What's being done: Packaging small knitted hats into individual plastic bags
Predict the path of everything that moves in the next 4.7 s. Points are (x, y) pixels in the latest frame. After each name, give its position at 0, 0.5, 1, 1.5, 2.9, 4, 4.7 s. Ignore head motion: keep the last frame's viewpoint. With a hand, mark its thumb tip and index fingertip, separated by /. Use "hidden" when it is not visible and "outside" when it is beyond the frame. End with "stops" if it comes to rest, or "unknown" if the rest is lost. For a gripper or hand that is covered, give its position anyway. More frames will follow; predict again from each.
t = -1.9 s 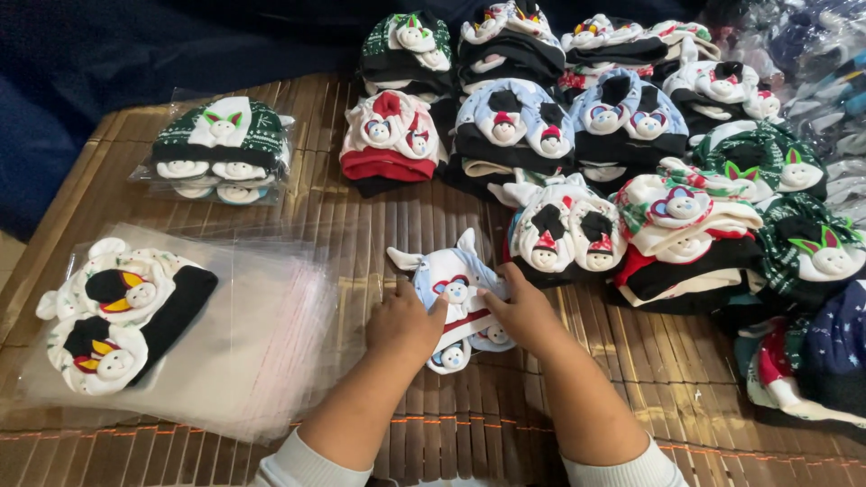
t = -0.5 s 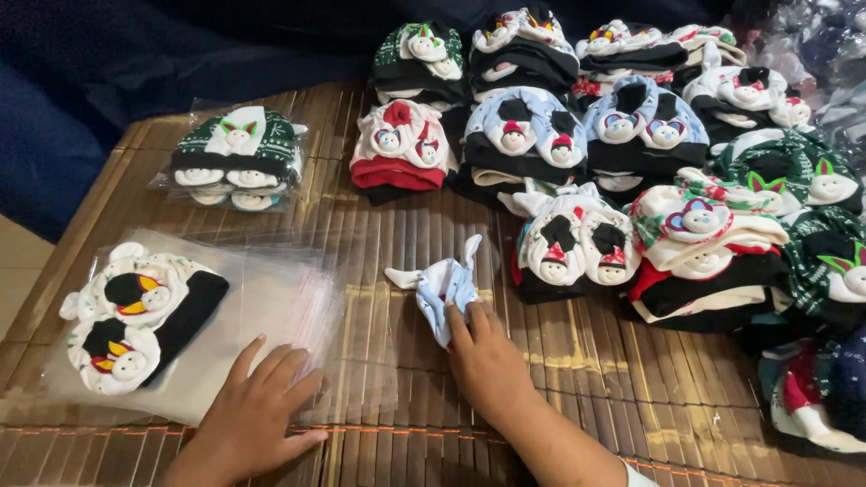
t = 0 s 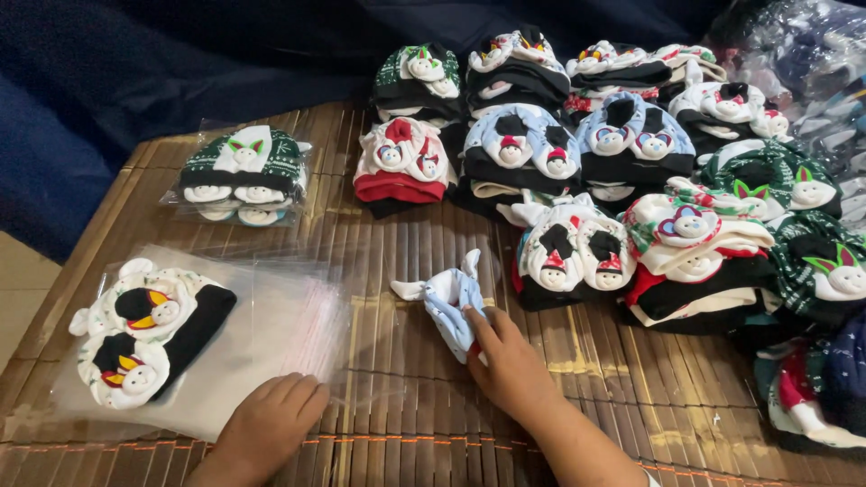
light blue baby hat with matching booties: (455, 308) (501, 300) (545, 344) (501, 395) (474, 339) (427, 321) (444, 324)
clear plastic bag: (304, 345) (395, 290) (414, 268) (418, 278) (424, 289) (435, 320) (448, 326)
left hand: (315, 414)/(323, 389) (368, 348)/(369, 312) (377, 324)/(381, 303) (431, 344)/(433, 312) (444, 340)/(440, 318) (490, 401)/(496, 377) (484, 410)/(489, 384)
right hand: (474, 358)/(468, 308) (522, 349)/(522, 295) (582, 409)/(582, 336) (544, 429)/(522, 375) (483, 372)/(517, 336) (426, 380)/(471, 310) (450, 388)/(449, 356)

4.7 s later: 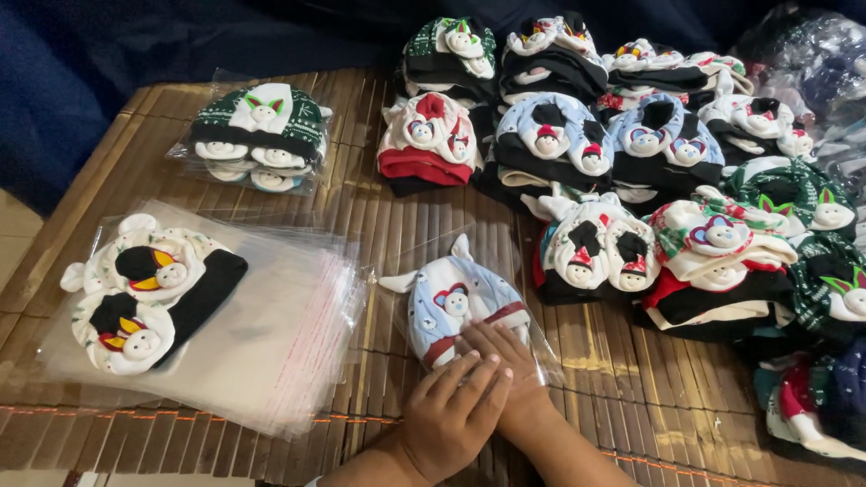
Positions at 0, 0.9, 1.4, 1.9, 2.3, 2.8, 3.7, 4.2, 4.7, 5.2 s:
light blue baby hat with matching booties: (461, 306) (444, 280) (443, 284) (447, 290) (457, 288) (449, 285) stops
clear plastic bag: (463, 308) (452, 307) (448, 306) (445, 320) stops
left hand: (501, 394)/(509, 369) (444, 355)/(432, 318) (379, 313)/(360, 277) (379, 301)/(372, 262) (431, 267)/(430, 230) (442, 275)/(440, 233) (432, 272)/(427, 232) (438, 278)/(422, 239) (440, 281)/(419, 244) (391, 306)/(377, 277)
right hand: (459, 371)/(459, 338) (474, 415)/(459, 358) (518, 316)/(517, 309) (523, 365)/(525, 365) (487, 276)/(489, 252) (453, 270)/(461, 233) (461, 264)/(463, 233) (450, 301)/(454, 256) (448, 304)/(453, 258) (519, 302)/(520, 293)

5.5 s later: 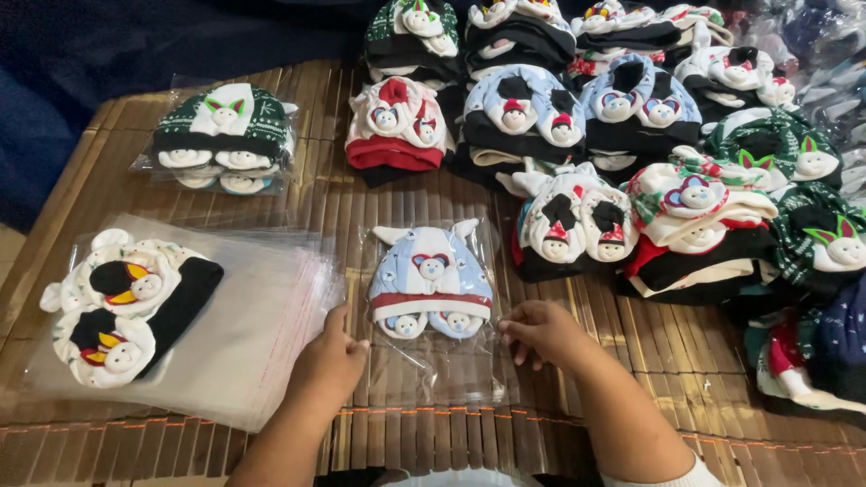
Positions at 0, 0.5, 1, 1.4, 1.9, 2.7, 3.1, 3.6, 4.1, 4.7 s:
clear plastic bag: (433, 311) (432, 311) (433, 312) (434, 310) (432, 273) (442, 288) (441, 287) (439, 279) (440, 287) (440, 287)
left hand: (360, 348)/(343, 308) (358, 341)/(347, 315) (369, 352)/(362, 338) (365, 345)/(352, 320) (358, 327)/(341, 286) (360, 378)/(379, 355) (367, 374)/(374, 336) (414, 275)/(416, 244) (447, 271)/(436, 235) (443, 268)/(433, 234)
right hand: (504, 327)/(504, 332) (504, 331)/(506, 327) (507, 338)/(506, 333) (506, 334)/(505, 330) (521, 312)/(515, 309) (518, 349)/(512, 345) (516, 340)/(512, 336) (452, 257)/(460, 227) (444, 275)/(443, 236) (441, 270)/(441, 233)

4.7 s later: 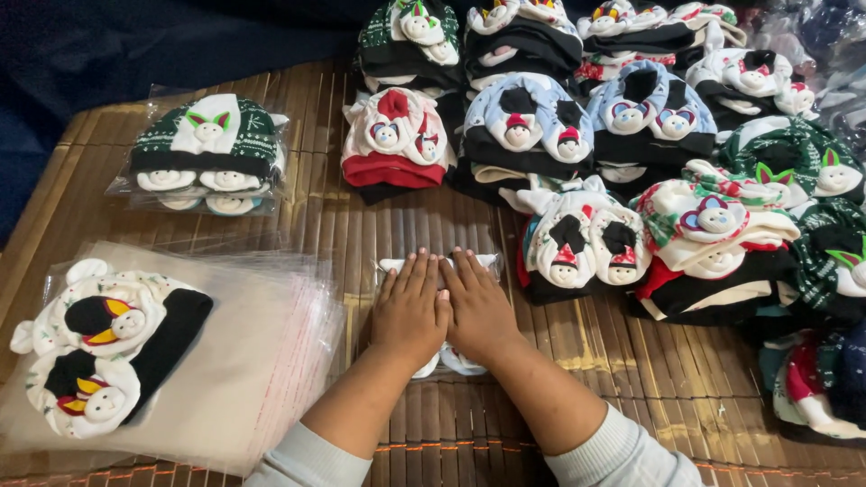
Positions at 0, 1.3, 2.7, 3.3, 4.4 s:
light blue baby hat with matching booties: (441, 311) (441, 311) (426, 321) (435, 341) (187, 122)
clear plastic bag: (441, 311) (441, 311) (426, 322) (435, 341) (185, 119)
left hand: (444, 294)/(433, 259) (426, 301)/(429, 270) (319, 383)/(323, 381) (370, 338)/(424, 348) (128, 128)/(94, 111)
right hand: (443, 297)/(441, 258) (451, 306)/(447, 274) (426, 387)/(411, 324) (443, 412)/(427, 348) (460, 370)/(464, 322)

